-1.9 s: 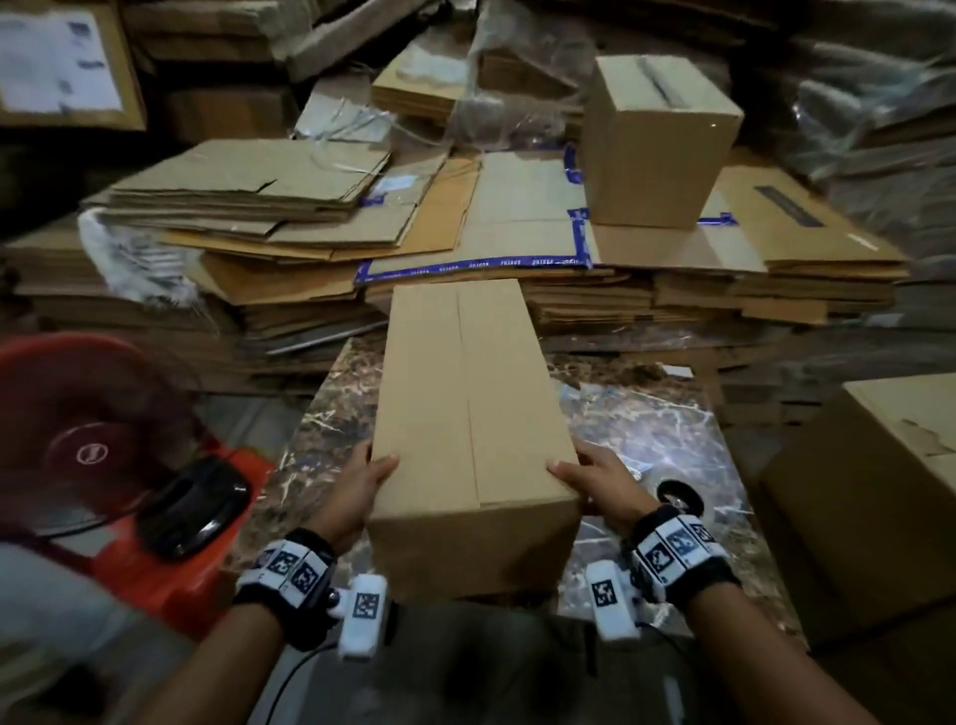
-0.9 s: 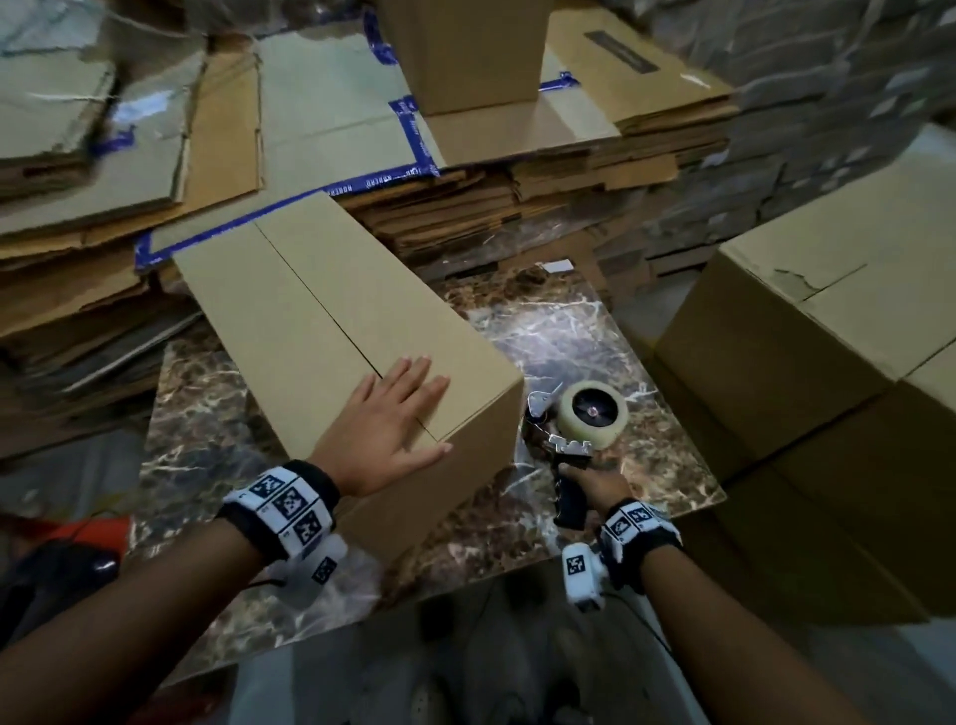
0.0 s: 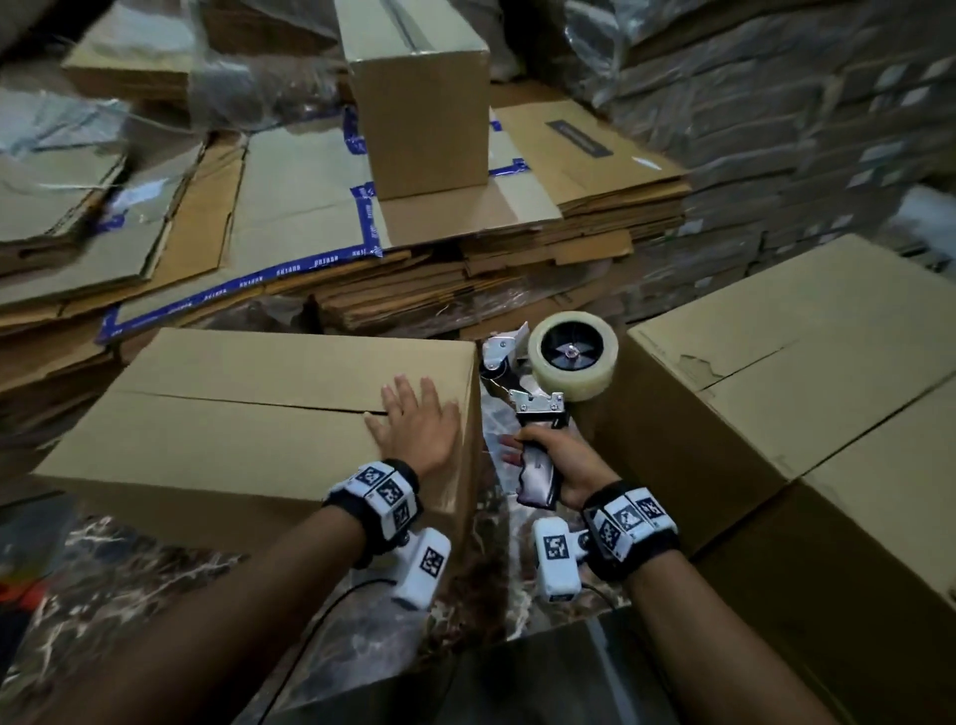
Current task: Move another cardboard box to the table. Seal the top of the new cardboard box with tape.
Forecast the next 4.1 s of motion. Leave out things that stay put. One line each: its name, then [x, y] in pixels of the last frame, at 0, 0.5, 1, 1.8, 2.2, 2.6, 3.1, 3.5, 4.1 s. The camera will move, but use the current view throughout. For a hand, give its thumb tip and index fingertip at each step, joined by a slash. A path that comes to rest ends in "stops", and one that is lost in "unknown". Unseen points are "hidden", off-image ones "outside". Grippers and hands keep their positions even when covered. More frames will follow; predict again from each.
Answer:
long brown cardboard box: [276, 433] [304, 438] [291, 467] [271, 487] stops
tape dispenser gun with clear tape roll: [547, 392] [490, 351] [272, 330] [21, 387] outside outside [31, 395] [75, 401] [101, 416]
left hand: [453, 400]/[427, 378] [257, 400]/[250, 370] [160, 463]/[149, 416] [10, 437]/[27, 426] [23, 456]/[36, 439] [2, 453]/[34, 438] outside/[1, 465] [38, 465]/[40, 447] [65, 497]/[99, 459]
right hand: [513, 435]/[509, 440] [463, 414]/[462, 417] [282, 404]/[288, 404] [81, 452]/[82, 449] [53, 468]/[75, 455] [40, 458]/[59, 440] [77, 454]/[88, 436] [125, 452]/[145, 446] [156, 460]/[161, 452]

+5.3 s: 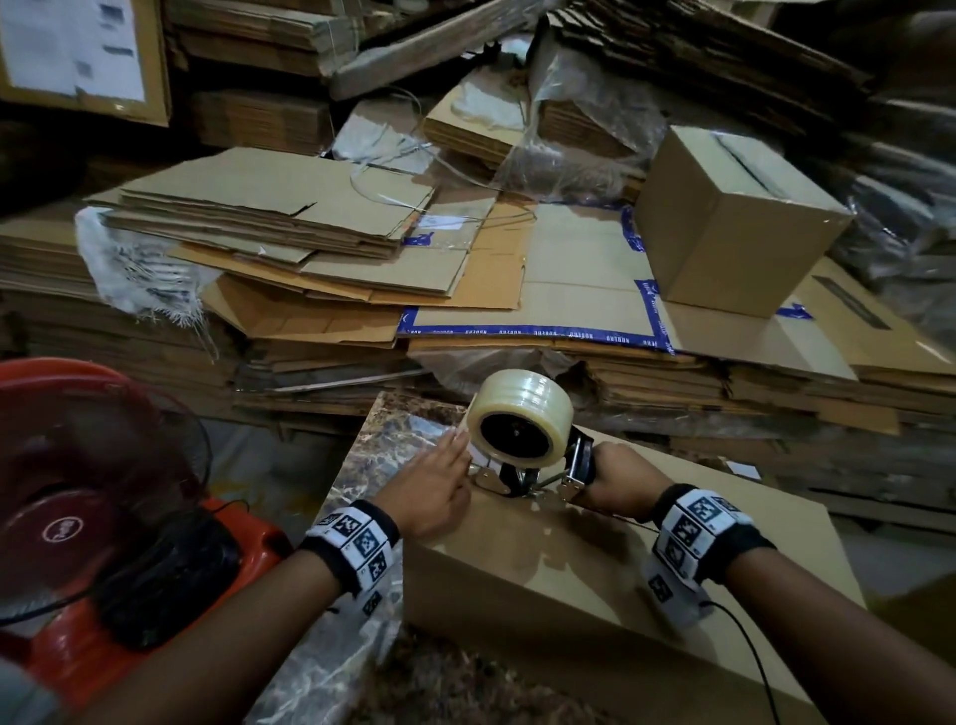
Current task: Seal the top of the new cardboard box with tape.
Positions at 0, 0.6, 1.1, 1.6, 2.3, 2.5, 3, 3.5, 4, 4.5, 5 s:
long brown cardboard box: [605, 561] [635, 569] [643, 592] [633, 585] [635, 575] [579, 549] [524, 529] [536, 530] [533, 525] [534, 525] [548, 523]
tape dispenser gun with clear tape roll: [526, 444] [575, 462] [667, 495] [657, 492] [781, 528] [713, 505] [671, 486] [768, 540] [805, 582] [734, 558] [763, 591]
left hand: [470, 485]/[473, 442] [531, 513]/[505, 456] [542, 520]/[508, 458] [610, 552]/[573, 484] [643, 564]/[588, 486] [648, 559]/[602, 485] [613, 541]/[569, 475] [727, 586]/[661, 505] [724, 601]/[655, 506] [727, 600]/[658, 507] [742, 602]/[657, 507]
right hand: [568, 496]/[577, 490] [635, 522]/[649, 513] [730, 556]/[730, 544] [729, 550]/[726, 540] [877, 614]/[858, 601] [793, 582]/[793, 582] [747, 563]/[743, 555] [770, 605]/[790, 605] [812, 642]/[814, 616] [802, 629]/[792, 611] [794, 674]/[788, 656]

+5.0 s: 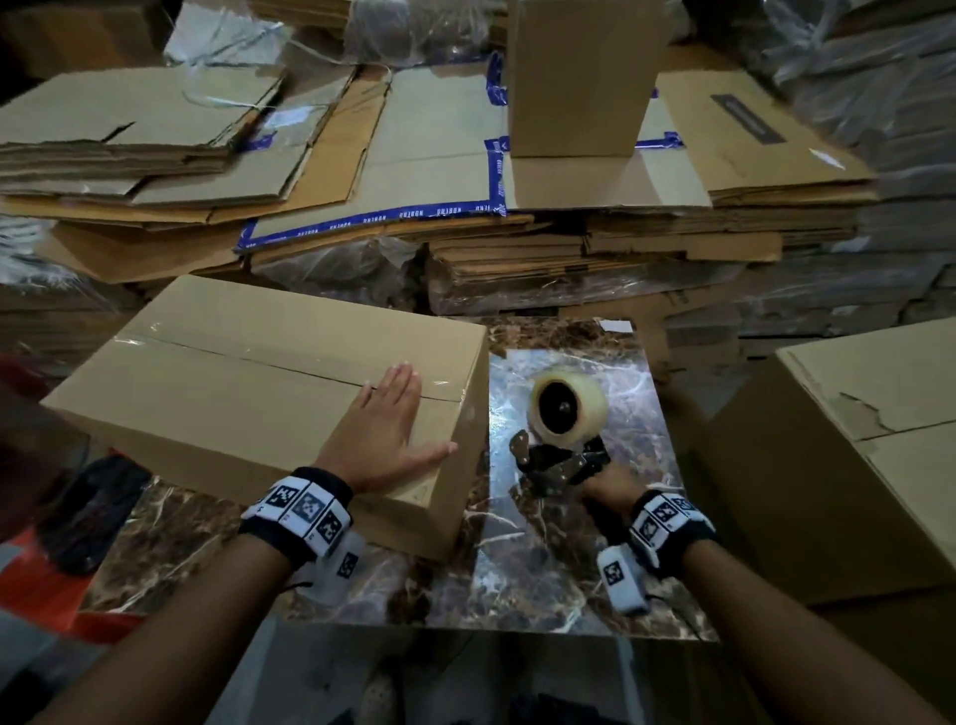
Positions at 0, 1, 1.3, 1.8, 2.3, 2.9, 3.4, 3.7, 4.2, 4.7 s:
long brown cardboard box: [284, 404] [265, 399] [252, 387] [239, 386] [240, 388] [236, 388] [240, 390] [239, 393] [233, 394] [252, 398]
tape dispenser gun with clear tape roll: [565, 433] [579, 463] stops
left hand: [454, 442]/[417, 371] [410, 401]/[407, 381] [399, 401]/[401, 375] [364, 403]/[379, 361] [365, 412]/[375, 363] [371, 421]/[375, 364] [368, 432]/[377, 368] [344, 430]/[366, 369] [319, 405]/[338, 360] [348, 426]/[366, 372]
right hand: [578, 500]/[573, 486] [483, 391]/[477, 398] [442, 372]/[469, 365] [454, 376]/[453, 416] [458, 385]/[463, 395] [465, 383]/[472, 404] [446, 377]/[460, 408] [458, 378]/[464, 411] [371, 401]/[423, 375] [397, 409]/[424, 375]

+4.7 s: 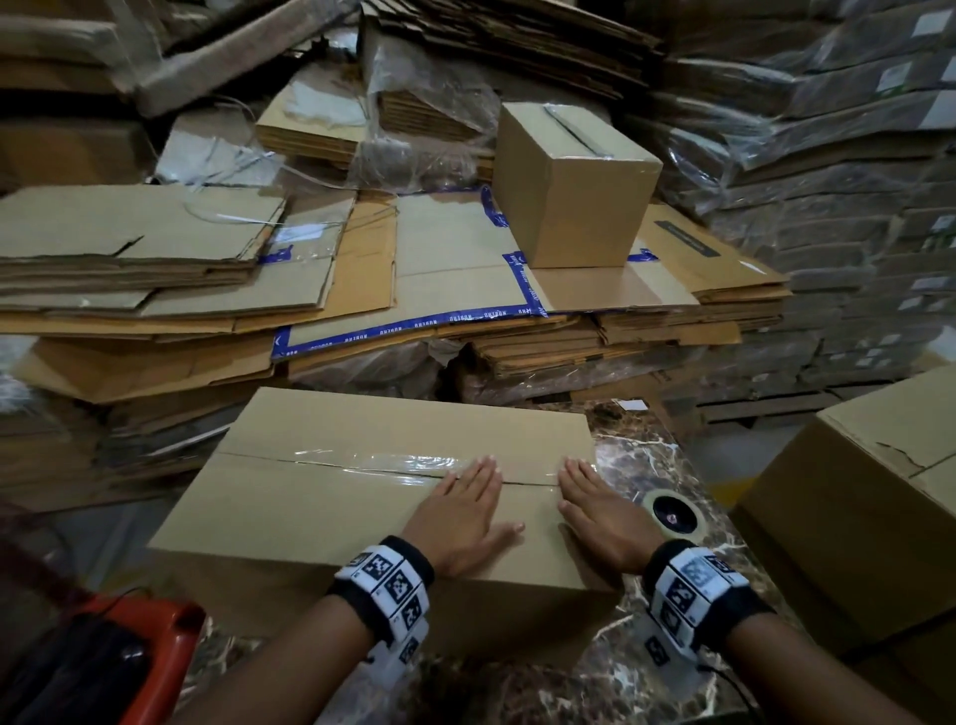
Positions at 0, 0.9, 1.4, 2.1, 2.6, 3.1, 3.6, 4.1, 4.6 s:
long brown cardboard box: [396, 508] [410, 496] [405, 499] [408, 499] [443, 489] [427, 501] [434, 481] [421, 478] [434, 479]
left hand: [523, 522]/[503, 467] [352, 492]/[351, 451] [352, 491]/[352, 452] [359, 488]/[345, 449] [293, 479]/[274, 445] [272, 502]/[214, 479] [292, 540]/[279, 543] [258, 481]/[245, 496] [301, 512]/[299, 512]
right hand: [558, 499]/[560, 464] [388, 483]/[426, 453] [413, 474]/[463, 446] [451, 475]/[502, 451] [457, 463]/[500, 437] [396, 503]/[414, 463] [507, 464]/[506, 449] [451, 506]/[529, 467] [496, 585]/[506, 499]

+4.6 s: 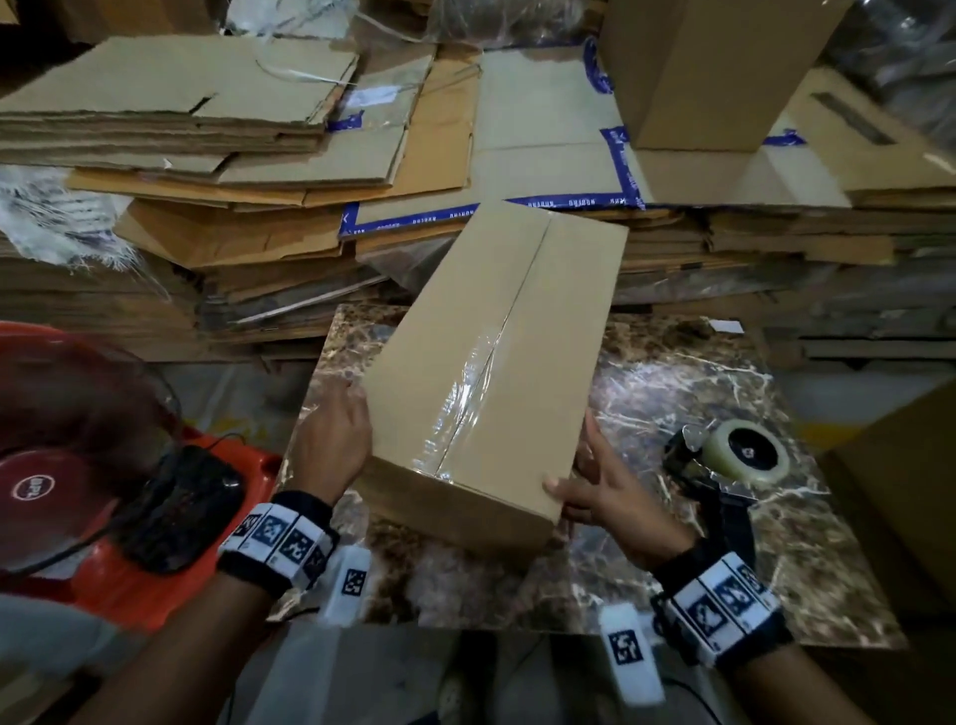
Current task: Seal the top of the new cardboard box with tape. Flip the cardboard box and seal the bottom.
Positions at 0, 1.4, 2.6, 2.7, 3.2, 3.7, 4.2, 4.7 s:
long brown cardboard box: [493, 374] [488, 389] [490, 381] [491, 383] [469, 396] [437, 416] stops
tape dispenser gun with clear tape roll: [729, 475] [729, 475] [720, 476] [722, 464] [696, 353] [504, 372] [454, 379] [427, 383]
left hand: [359, 388]/[358, 388] [556, 428]/[500, 397] [634, 404]/[577, 367] [626, 411]/[573, 370] [503, 492]/[476, 424] [384, 431]/[413, 436] [385, 467]/[397, 448] [336, 448]/[355, 448]
right hand: [546, 488]/[569, 405] [634, 387]/[621, 373] [710, 498]/[699, 512] [713, 503]/[709, 511] [709, 454]/[716, 453] [555, 485]/[561, 480] [508, 491]/[515, 472] [473, 498]/[480, 493]

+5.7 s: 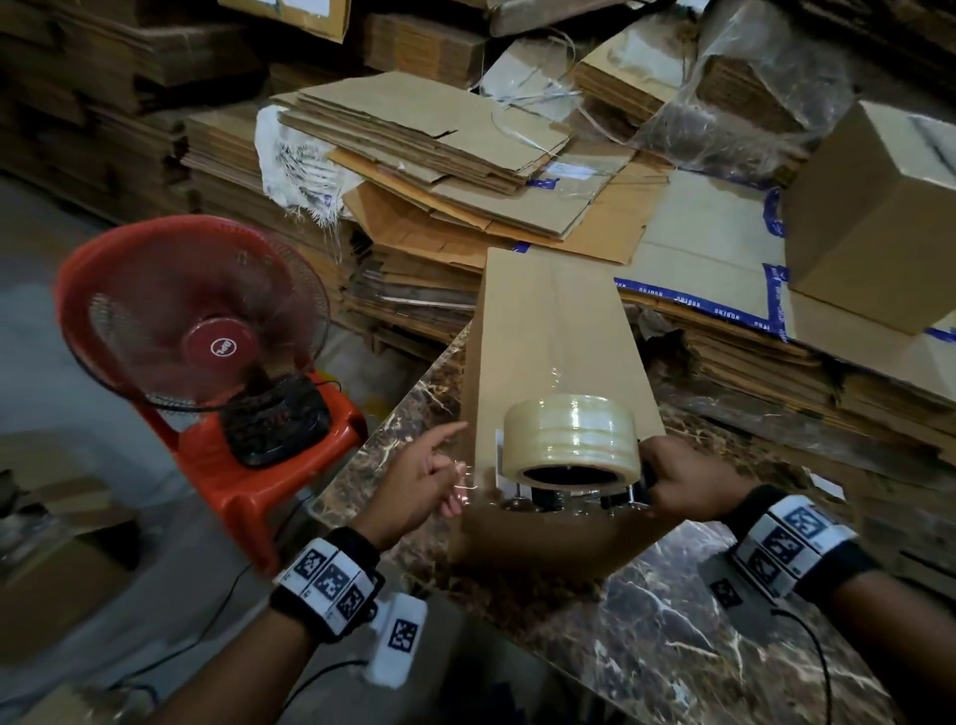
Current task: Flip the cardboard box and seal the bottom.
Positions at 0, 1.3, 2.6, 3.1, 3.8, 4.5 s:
tape dispenser gun with clear tape roll: [571, 456] [572, 450] [702, 454] [713, 470] [712, 500] [745, 564]
left hand: [462, 465]/[465, 420] [499, 483]/[527, 499] [501, 491]/[526, 437] [625, 504]/[630, 427] [625, 502]/[620, 434] [620, 504]/[614, 436]
right hand: [645, 502]/[642, 494] [639, 506]/[654, 505] [736, 516]/[730, 499] [743, 523]/[769, 525] [754, 554]/[782, 554] [717, 601]/[718, 613]

